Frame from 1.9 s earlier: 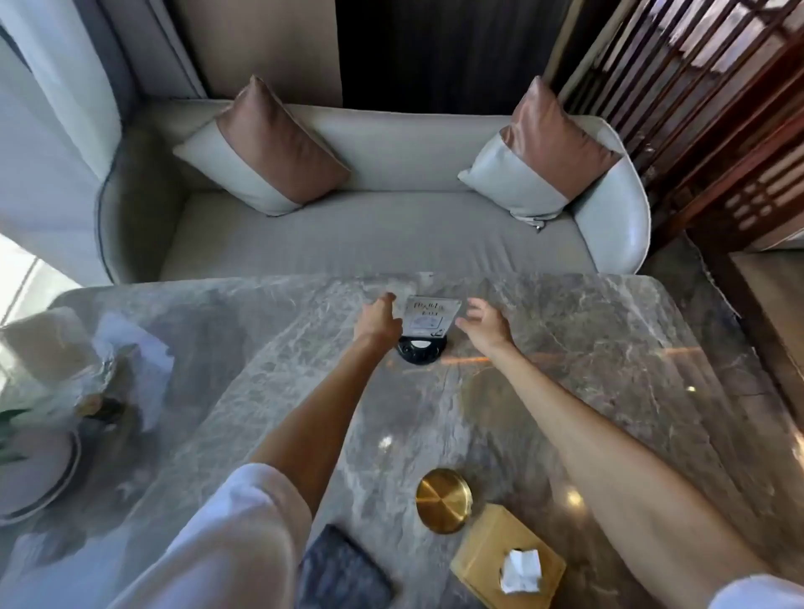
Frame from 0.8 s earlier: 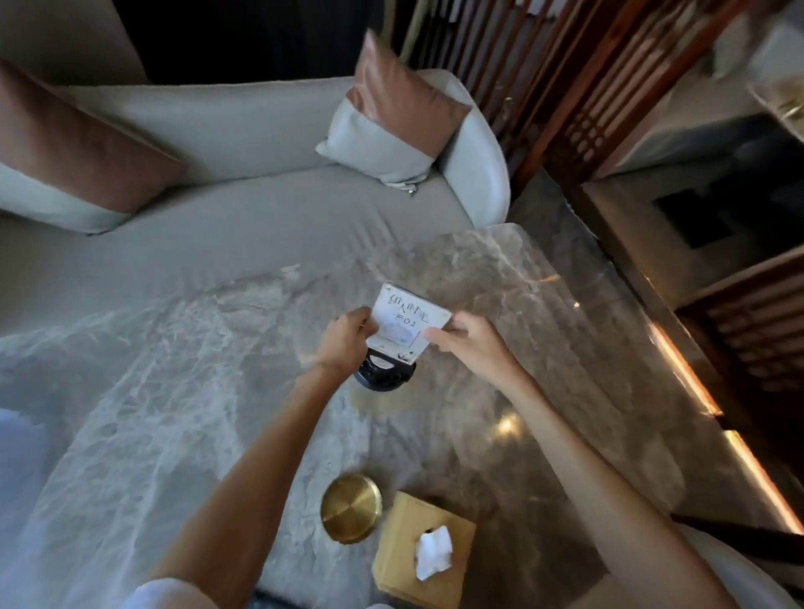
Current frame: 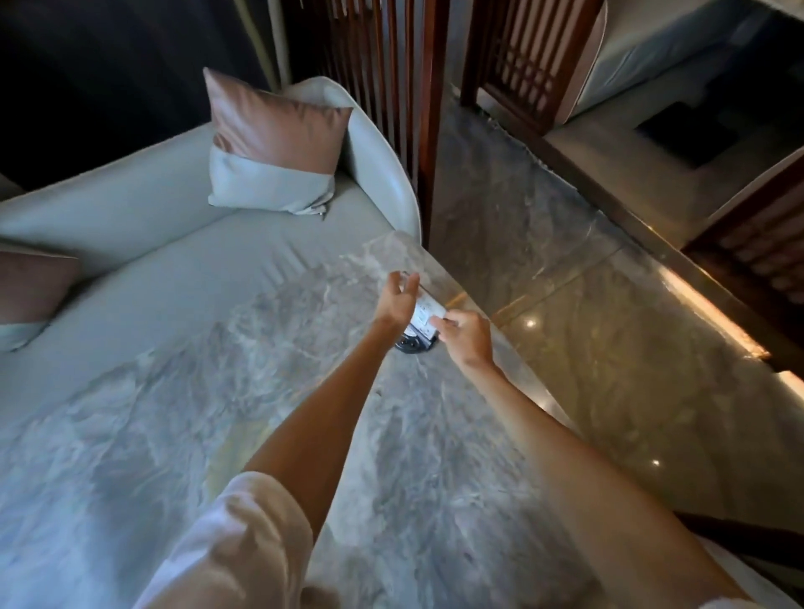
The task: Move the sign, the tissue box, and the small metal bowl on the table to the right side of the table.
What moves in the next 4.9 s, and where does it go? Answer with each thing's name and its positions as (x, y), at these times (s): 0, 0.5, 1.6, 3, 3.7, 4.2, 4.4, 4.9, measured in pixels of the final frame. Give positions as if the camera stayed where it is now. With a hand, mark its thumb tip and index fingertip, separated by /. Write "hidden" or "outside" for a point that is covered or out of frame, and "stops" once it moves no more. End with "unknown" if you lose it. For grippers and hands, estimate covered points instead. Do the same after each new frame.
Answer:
white table sign with black base: (421, 321) (417, 314) (423, 304) stops
small gold metal bowl: outside outside outside (223, 594) (466, 427) (474, 420) (484, 422) (484, 422)
left hand: (416, 277)/(410, 285) (409, 268)/(401, 258) outside outside (451, 440)/(447, 436) (374, 474)/(373, 461) (266, 562)/(280, 543) outside
right hand: (434, 317)/(451, 338) (429, 315)/(431, 323) outside (217, 607)/(223, 600) (482, 431)/(476, 433) (466, 448)/(468, 427) (354, 553)/(363, 530) outside

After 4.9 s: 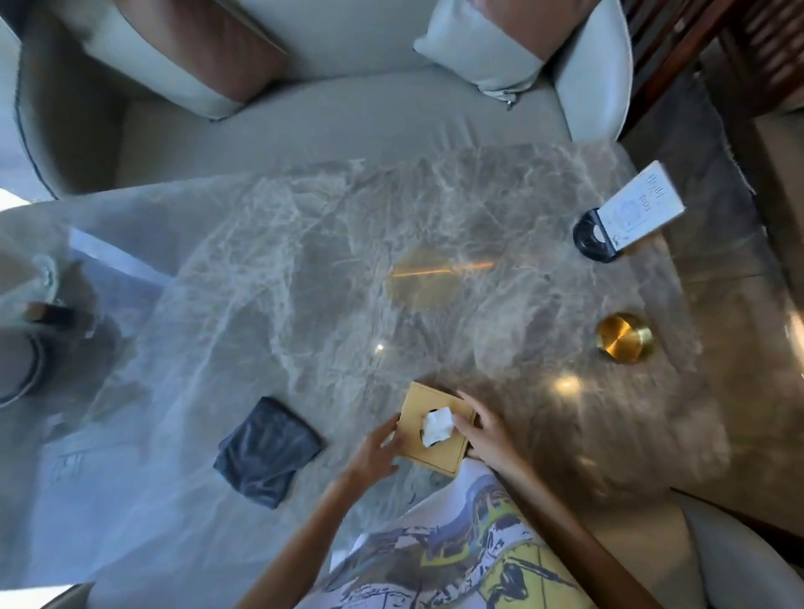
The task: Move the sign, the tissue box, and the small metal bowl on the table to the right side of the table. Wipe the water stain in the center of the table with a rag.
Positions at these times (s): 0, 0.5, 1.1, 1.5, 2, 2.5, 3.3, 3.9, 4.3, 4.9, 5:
wooden tissue box: (435, 428) (508, 367) (584, 294) stops
dark gray rag: (266, 451) (266, 451) (266, 451) (266, 451) (266, 451) (266, 451) (275, 446) (264, 440) (323, 384) (451, 362) (464, 361)
left hand: (401, 437)/(403, 419) (473, 359)/(479, 345) (560, 270)/(572, 263) (567, 271)/(567, 250) (420, 346)/(431, 351) (231, 450)/(234, 466) (264, 479)/(256, 476) (250, 466)/(241, 459) (344, 418)/(345, 395) (444, 415)/(473, 377) (463, 409)/(491, 381)
right hand: (447, 414)/(452, 391) (538, 372)/(542, 352) (603, 311)/(612, 302) (602, 314)/(626, 307) (555, 352)/(546, 343) (309, 414)/(307, 425) (314, 437)/(316, 431) (277, 439)/(279, 434) (339, 382)/(314, 403) (469, 357)/(444, 364) (479, 355)/(455, 368)

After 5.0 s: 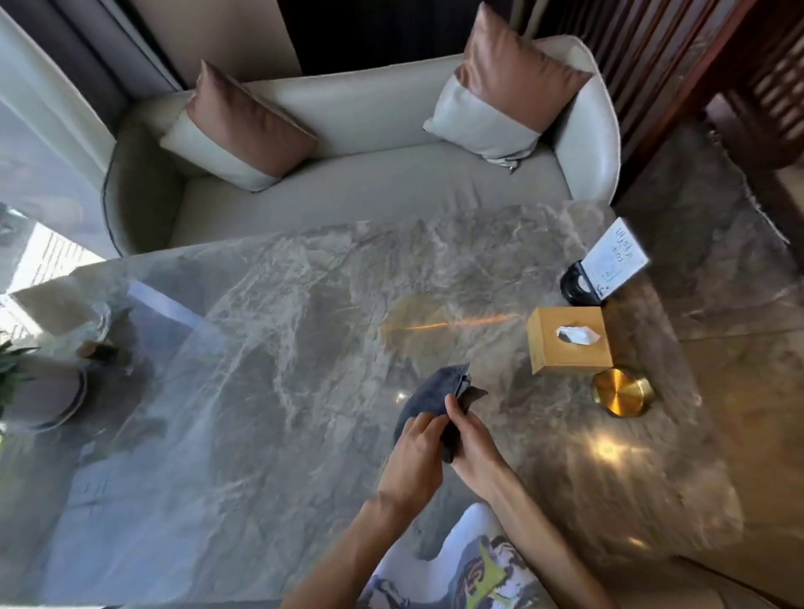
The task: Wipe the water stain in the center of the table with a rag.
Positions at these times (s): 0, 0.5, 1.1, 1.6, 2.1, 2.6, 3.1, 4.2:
dark gray rag: (436, 401) (469, 364) (468, 278) (445, 276) (440, 282) (440, 277) (429, 280) (409, 300)
left hand: (428, 446)/(457, 420) (458, 398)/(469, 386) (347, 309)/(350, 293) (336, 307)/(333, 283) (333, 309)/(333, 286) stops
right hand: (444, 394)/(426, 406) (480, 370)/(455, 368) (468, 271)/(470, 273) (436, 287)/(454, 277) (439, 306)/(438, 279) (455, 294)/(438, 268) (439, 306)/(430, 282) (414, 319)/(399, 293)

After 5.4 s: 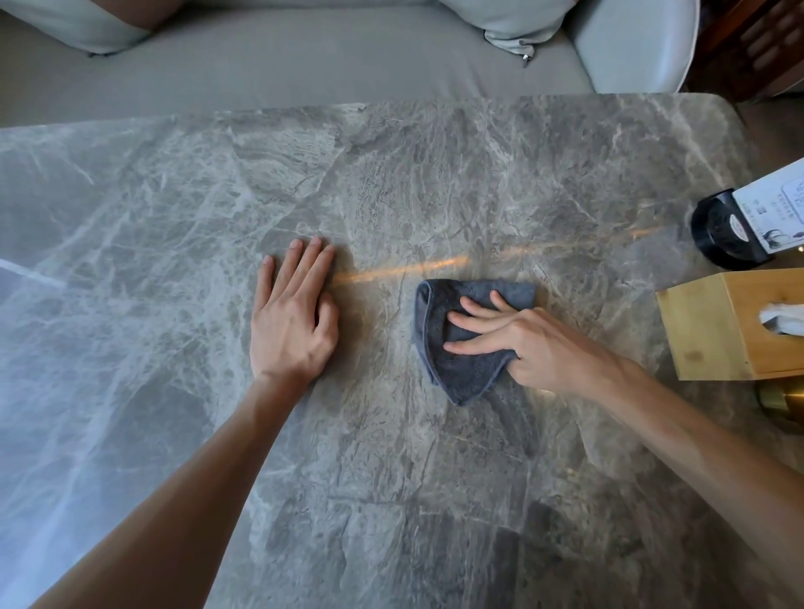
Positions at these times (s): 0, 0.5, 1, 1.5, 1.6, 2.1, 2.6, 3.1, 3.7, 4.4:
dark gray rag: (467, 337) (489, 343) (520, 312) (493, 352) (487, 358) (482, 323) (533, 299) (538, 291) (401, 389) (387, 405)
right hand: (525, 350)/(445, 331) (544, 344)/(471, 360) (570, 332)/(496, 307) (442, 377)/(486, 325) (419, 338)/(482, 325) (423, 310)/(482, 274) (509, 281)/(532, 252) (512, 273)/(532, 243) (385, 415)/(378, 364) (373, 429)/(362, 375)

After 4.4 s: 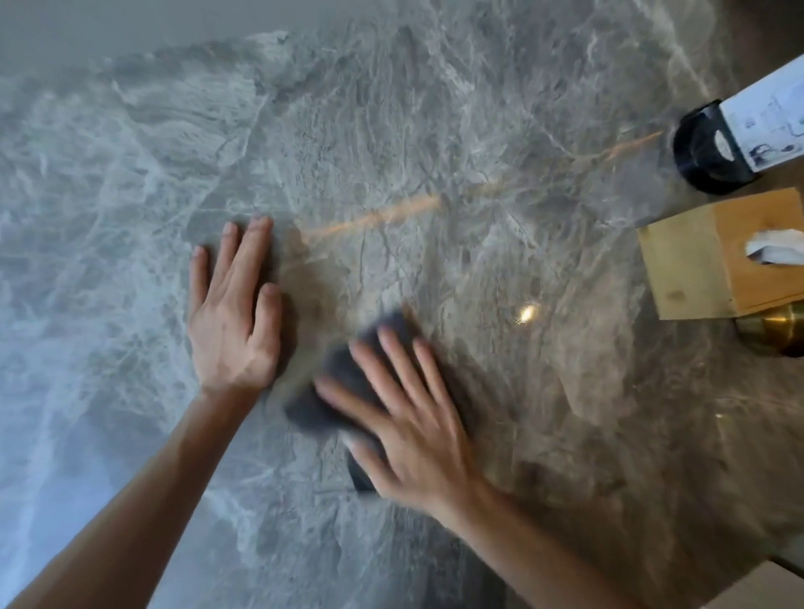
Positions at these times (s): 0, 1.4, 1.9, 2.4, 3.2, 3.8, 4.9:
dark gray rag: (362, 392) (434, 508) outside outside outside outside outside
left hand: (267, 277)/(257, 218) (521, 577)/(512, 510) outside outside outside outside outside

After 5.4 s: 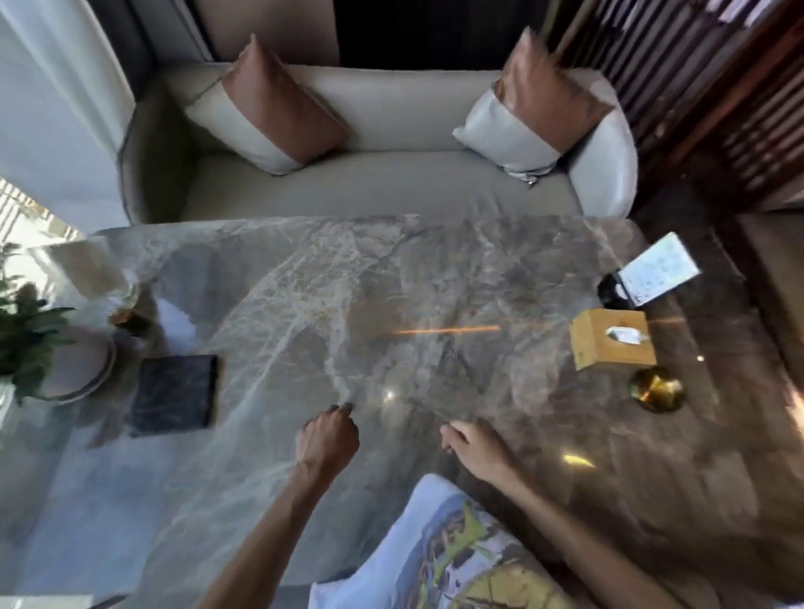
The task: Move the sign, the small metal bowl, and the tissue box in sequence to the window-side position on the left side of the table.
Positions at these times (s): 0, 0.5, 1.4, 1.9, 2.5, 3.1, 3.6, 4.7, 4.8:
white table sign with black base: (648, 272) (648, 272) (648, 272) (630, 289) (603, 237) (362, 323) (246, 364) (52, 452) (61, 450)
left hand: (346, 423)/(354, 400) (450, 414)/(457, 400) (659, 327)/(653, 331) (666, 256)/(677, 247) (649, 197)/(629, 220) (342, 301)/(293, 283) (256, 364)/(190, 341) outside outside
right hand: (444, 429)/(448, 450) (555, 461)/(555, 470) (756, 367)/(751, 368) (681, 271)/(677, 278) (668, 219)/(668, 192) (383, 324)/(374, 316) (240, 379)/(239, 382) (22, 453)/(9, 454) (23, 452)/(19, 454)

